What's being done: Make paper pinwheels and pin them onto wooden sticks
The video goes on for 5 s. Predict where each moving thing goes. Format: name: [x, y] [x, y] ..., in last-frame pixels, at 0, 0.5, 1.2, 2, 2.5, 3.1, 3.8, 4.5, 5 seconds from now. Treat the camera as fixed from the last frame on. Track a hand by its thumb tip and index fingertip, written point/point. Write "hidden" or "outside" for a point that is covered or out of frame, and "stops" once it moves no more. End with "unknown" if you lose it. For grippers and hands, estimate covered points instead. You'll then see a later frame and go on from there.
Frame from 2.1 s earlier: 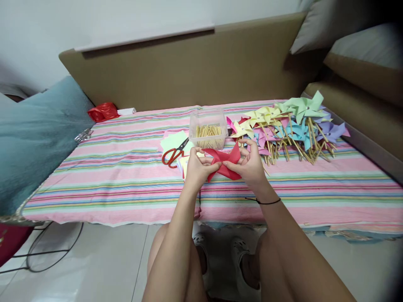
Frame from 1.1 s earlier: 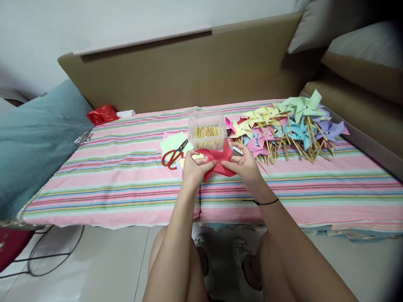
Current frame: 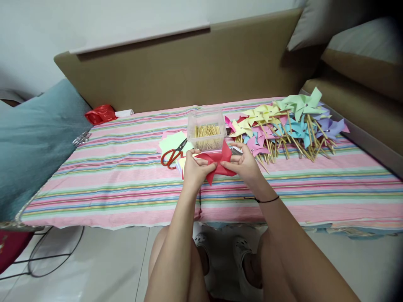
red paper pinwheel: [219, 163] [195, 156] [194, 158] [201, 157] [202, 157] [203, 158] [216, 159] stops
small metal thumbtack: hidden [226, 165] [224, 163] [230, 153] [231, 152] [230, 152] [220, 161] [218, 163] [219, 164]
left hand: [218, 163]/[200, 153] [193, 155]/[174, 152] [192, 157]/[174, 154] [200, 157]/[181, 152] [201, 157]/[182, 153] [202, 157]/[183, 153] [214, 161]/[196, 153] stops
right hand: [221, 160]/[231, 145] [230, 166]/[226, 168] [223, 163]/[226, 165] [230, 153]/[232, 155] [233, 151]/[231, 154] [231, 152]/[233, 158] [220, 161]/[221, 159] stops

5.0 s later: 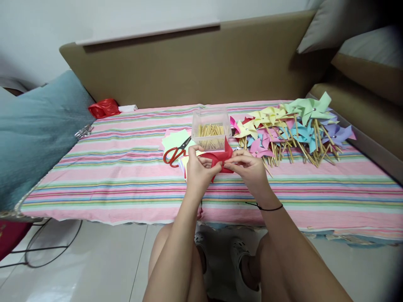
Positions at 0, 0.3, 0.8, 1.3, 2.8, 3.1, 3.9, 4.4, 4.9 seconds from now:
red paper pinwheel: [222, 160] [221, 160] [221, 161] [224, 162] [225, 160] [226, 160] [194, 151] [168, 152] [166, 157]
left hand: [222, 162]/[204, 153] [223, 164]/[204, 152] [223, 162]/[204, 153] [223, 163]/[205, 153] [223, 163]/[206, 153] [224, 162]/[207, 150] [196, 149]/[184, 147] [167, 150]/[164, 147] [160, 153]/[162, 151]
right hand: [224, 164]/[225, 162] [224, 164]/[226, 162] [224, 164]/[232, 157] [226, 165]/[237, 145] [227, 164]/[240, 141] [228, 162]/[239, 144] [241, 149]/[244, 146] [215, 122]/[216, 126] [206, 136]/[208, 133]

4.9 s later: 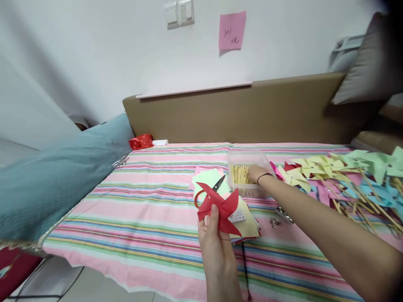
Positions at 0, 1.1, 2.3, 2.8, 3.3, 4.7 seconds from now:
red paper pinwheel: [218, 209] [269, 221] [305, 239] [303, 240] [301, 238] [305, 244]
wooden stick: hidden [311, 242] [316, 234] [315, 238] [320, 239] [336, 250]
left hand: [214, 203]/[211, 199] [269, 216]/[241, 195] [317, 233]/[271, 194] [316, 233]/[262, 190] [315, 234]/[262, 194] [317, 241]/[259, 192]
right hand: [244, 177]/[246, 173] [313, 240]/[300, 222] [342, 255]/[326, 244] [339, 257]/[326, 246] [347, 259]/[333, 244] [347, 262]/[345, 251]

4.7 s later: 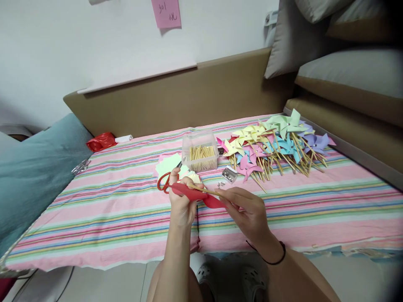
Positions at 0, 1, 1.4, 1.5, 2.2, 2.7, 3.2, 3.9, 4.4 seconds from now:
red paper pinwheel: [198, 195] [198, 198] [197, 201] [196, 201] [192, 201] [191, 175] [186, 176] [189, 168] [194, 162]
wooden stick: [215, 194] [211, 197] [209, 198] [208, 198] [204, 198] [208, 193] [205, 192] [206, 189] [208, 183]
left hand: [197, 191]/[177, 168] [194, 192]/[177, 167] [191, 195]/[175, 166] [190, 195]/[176, 166] [189, 192]/[176, 167] [189, 177]/[169, 171] [184, 174]/[167, 174] [192, 176]/[185, 174] [190, 173]/[191, 177]
right hand: [223, 199]/[214, 192] [224, 202]/[213, 195] [223, 203]/[212, 195] [224, 204]/[212, 196] [223, 205]/[212, 196] [214, 206]/[212, 206] [217, 208]/[218, 210] [214, 207]/[215, 208] [215, 202]/[216, 204]

